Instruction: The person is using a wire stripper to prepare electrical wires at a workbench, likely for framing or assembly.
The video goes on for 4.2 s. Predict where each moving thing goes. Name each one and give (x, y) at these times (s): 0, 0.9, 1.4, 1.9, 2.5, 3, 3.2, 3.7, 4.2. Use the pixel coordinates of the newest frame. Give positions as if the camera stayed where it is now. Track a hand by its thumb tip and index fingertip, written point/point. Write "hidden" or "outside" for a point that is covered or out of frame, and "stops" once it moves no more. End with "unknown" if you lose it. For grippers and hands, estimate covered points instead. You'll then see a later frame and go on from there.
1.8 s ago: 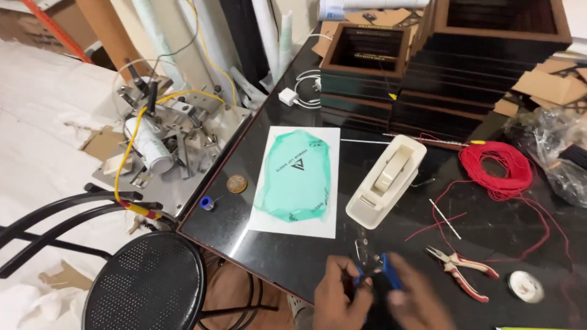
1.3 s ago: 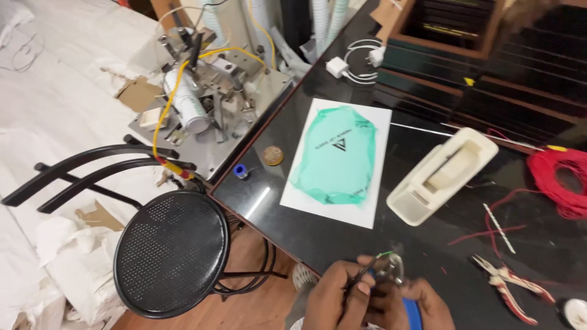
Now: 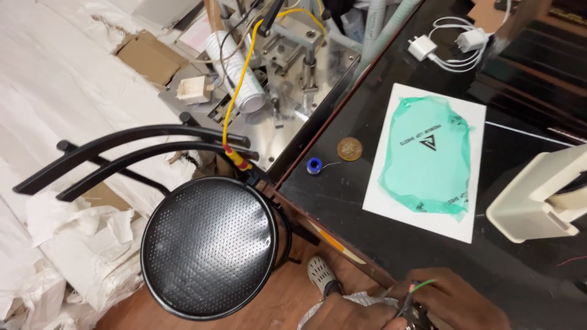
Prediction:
blue-handled wire stripper: (417, 319) (389, 268) (402, 288) (368, 297) (418, 296) (420, 298) (425, 298) (448, 300) (448, 296)
short black cable with colored inner wires: (407, 301) hidden hidden outside (406, 303) (411, 311) (420, 310) (449, 313) (446, 304)
left hand: (397, 318)/(387, 314) outside/(287, 323) outside outside/(367, 325) (394, 314)/(382, 314) (405, 323)/(408, 319) (405, 319)/(408, 313) (410, 303)/(405, 305) (433, 306)/(414, 307)
right hand: (412, 311)/(403, 289) (390, 288)/(383, 244) (398, 296)/(386, 280) (371, 305)/(358, 273) (411, 300)/(393, 268) (408, 302)/(388, 272) (410, 302)/(391, 270) (436, 295)/(419, 270) (431, 296)/(418, 260)

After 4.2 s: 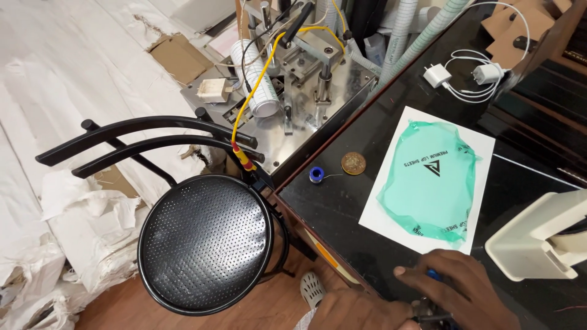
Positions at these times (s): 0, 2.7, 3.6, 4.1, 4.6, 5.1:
blue-handled wire stripper: (427, 308) (399, 302) (492, 316) (467, 321) (482, 323) (471, 316)
short black cable with colored inner wires: (426, 318) outside outside outside outside outside
left hand: (412, 318)/(394, 319) outside outside/(385, 329) outside outside outside
right hand: (411, 307)/(402, 270) (406, 317)/(381, 282) (439, 310)/(436, 309) outside outside outside

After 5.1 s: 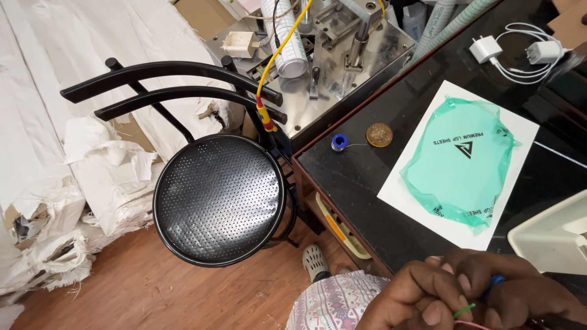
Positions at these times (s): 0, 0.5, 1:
blue-handled wire stripper: (493, 284) (501, 286) (516, 305)
short black cable with colored inner wires: (460, 316) (479, 316) hidden
left hand: (442, 300)/(456, 304) (445, 298)/(445, 287) (459, 289)/(435, 282)
right hand: (486, 311)/(514, 324) (499, 309)/(504, 305) (478, 296)/(487, 302)

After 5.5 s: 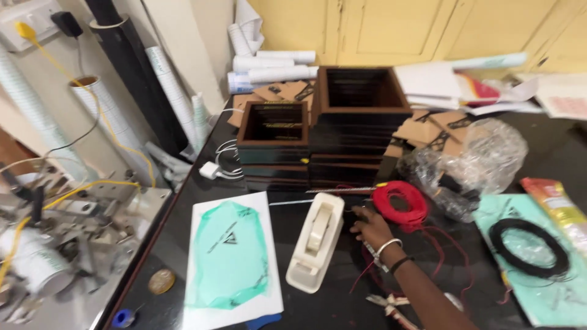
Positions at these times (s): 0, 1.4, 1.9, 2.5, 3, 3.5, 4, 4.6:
blue-handled wire stripper: (257, 324) (257, 324) (257, 324) (257, 324) (257, 324) (257, 322) (264, 309) outside
right hand: (357, 222)/(352, 210) (452, 205)/(442, 198) (484, 171)/(472, 163) (434, 265)/(422, 250) outside outside/(254, 304) (261, 324)/(261, 313) outside

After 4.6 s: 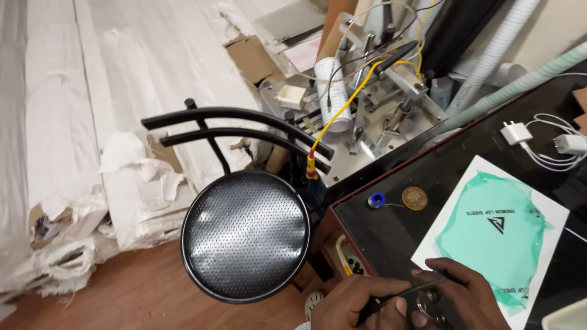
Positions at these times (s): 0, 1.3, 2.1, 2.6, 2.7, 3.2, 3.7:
blue-handled wire stripper: (429, 307) outside outside outside stops
short black cable with colored inner wires: (404, 293) outside outside outside outside outside outside
left hand: (399, 290)/(397, 287) outside outside outside outside outside outside
right hand: (418, 305)/(424, 277) outside/(445, 311) outside/(452, 324) outside/(448, 321) outside/(448, 322) outside/(451, 322) outside/(450, 318)

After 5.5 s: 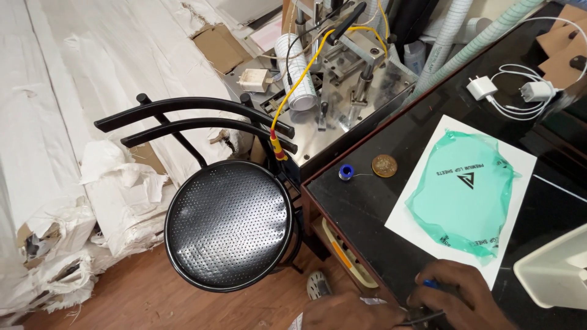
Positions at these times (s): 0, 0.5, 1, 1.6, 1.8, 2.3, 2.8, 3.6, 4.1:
blue-handled wire stripper: (424, 312) (380, 308) (365, 284) (391, 276) (409, 284) (401, 326) (424, 307) (421, 313) (417, 317)
short black cable with colored inner wires: hidden (352, 308) (285, 325) (330, 301) (355, 301) (358, 299) (372, 312) outside outside
right hand: (417, 316)/(414, 295) (372, 308)/(366, 286) (372, 272)/(364, 261) (375, 284)/(367, 274) (381, 283)/(380, 276) outside (397, 299)/(395, 276) (404, 319)/(390, 284) (403, 320)/(392, 287)

